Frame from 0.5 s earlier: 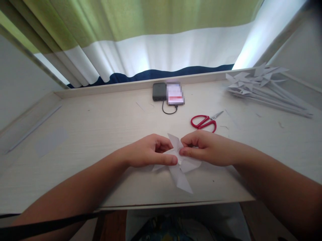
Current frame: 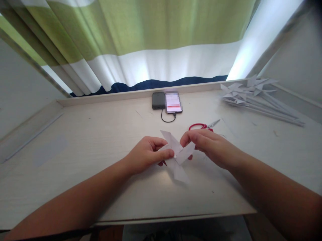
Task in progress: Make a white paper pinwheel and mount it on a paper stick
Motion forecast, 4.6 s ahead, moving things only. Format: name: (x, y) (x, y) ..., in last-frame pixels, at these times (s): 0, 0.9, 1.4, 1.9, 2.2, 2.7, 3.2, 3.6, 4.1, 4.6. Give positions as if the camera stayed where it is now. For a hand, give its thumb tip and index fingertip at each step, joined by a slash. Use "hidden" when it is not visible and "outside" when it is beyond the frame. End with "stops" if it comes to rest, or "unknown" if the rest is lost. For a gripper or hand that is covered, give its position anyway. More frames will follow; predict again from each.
white paper pinwheel: (176, 156) (175, 147) (174, 147) (173, 144) (173, 144) (172, 145) (170, 145) (172, 144) (169, 140) (169, 140)
left hand: (175, 153)/(176, 155) (173, 148)/(172, 146) (172, 146)/(172, 147) (171, 144)/(173, 146) (173, 146)/(175, 146) (173, 150)/(175, 150) (170, 147)/(170, 154) (171, 146)/(168, 150) (169, 149)/(171, 143) (169, 147)/(172, 142)
right hand: (187, 135)/(184, 152) (175, 144)/(181, 156) (176, 144)/(184, 159) (182, 141)/(189, 137) (179, 148)/(176, 149) (178, 150)/(175, 151) (174, 149)/(173, 150) (175, 149)/(176, 151) (176, 146)/(182, 136) (172, 152)/(174, 156)

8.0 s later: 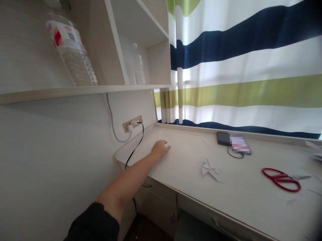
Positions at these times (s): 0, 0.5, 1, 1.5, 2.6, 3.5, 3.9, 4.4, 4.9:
white paper pinwheel: (210, 170) (210, 170) (210, 170) (209, 170) outside outside outside outside outside
rolled white paper stick: hidden hidden (154, 135) (190, 134) (319, 133) outside outside outside outside

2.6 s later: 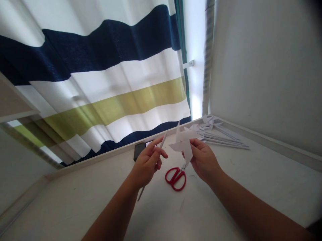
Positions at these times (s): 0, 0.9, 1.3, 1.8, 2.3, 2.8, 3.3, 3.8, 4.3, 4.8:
white paper pinwheel: (183, 143) (180, 147) (182, 149) (184, 151) (184, 152) (185, 152) (182, 147) (176, 148) (159, 135) (148, 128)
rolled white paper stick: (152, 165) (157, 175) (165, 168) (168, 167) (166, 174) (165, 181) (164, 189) (164, 178) (157, 184) (157, 179)
left hand: (162, 150)/(164, 138) (169, 164)/(172, 147) (171, 167)/(175, 155) (173, 169)/(176, 155) (170, 170)/(178, 155) (171, 170)/(177, 154) (172, 169)/(175, 153) (168, 168)/(171, 154) (153, 169)/(151, 157) (154, 173)/(152, 156)
right hand: (186, 143)/(184, 143) (184, 151)/(183, 150) (182, 154)/(181, 148) (184, 155)/(183, 152) (183, 152)/(182, 149) (182, 155)/(181, 154) (183, 155)/(182, 157) (190, 157)/(189, 148) (164, 228)/(157, 210) (159, 221)/(159, 223)

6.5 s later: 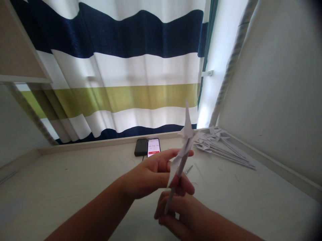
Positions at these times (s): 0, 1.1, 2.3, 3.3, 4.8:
white paper pinwheel: (185, 142) (150, 159) (168, 167) (172, 171) (214, 130)
rolled white paper stick: (177, 178) (150, 207) (155, 215) (157, 224) (241, 152)
left hand: (179, 179)/(190, 154) (156, 201)/(163, 213) (160, 212)/(168, 219) (163, 221)/(171, 222) (218, 183)/(214, 179)
right hand: (163, 223)/(157, 220) (164, 200)/(162, 169) (168, 194)/(161, 176) (175, 173)/(173, 174) (230, 154)/(231, 151)

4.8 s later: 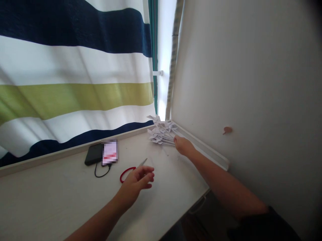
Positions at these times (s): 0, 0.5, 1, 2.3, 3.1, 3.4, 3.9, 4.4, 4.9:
square sheet of white paper: outside outside outside outside outside outside (99, 195) (104, 186) (103, 192)
right hand: (172, 145)/(173, 142) (172, 136)/(173, 132) (171, 139)/(172, 135) unknown

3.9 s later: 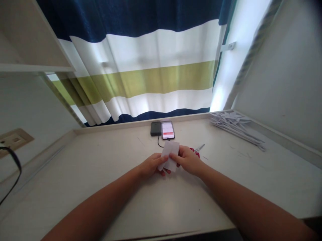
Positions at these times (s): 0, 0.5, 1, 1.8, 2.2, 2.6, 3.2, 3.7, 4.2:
square sheet of white paper: (170, 156) (168, 143) (166, 145) (162, 141) (161, 141) (159, 143) (158, 145) (162, 148) (165, 151)
left hand: (169, 157)/(174, 164) (162, 151)/(164, 152) (159, 148)/(163, 148) (157, 144)/(158, 143) (157, 144)/(157, 141) (154, 142)/(158, 142) (160, 149)/(161, 147) (167, 164)/(171, 160) (170, 166)/(173, 167)
right hand: (169, 155)/(170, 157) (176, 147)/(173, 146) (175, 149)/(171, 150) (177, 143)/(177, 145) (180, 143)/(177, 140) (182, 148)/(174, 145) (181, 146)/(175, 142) (176, 146)/(173, 152) (172, 148)/(175, 160)

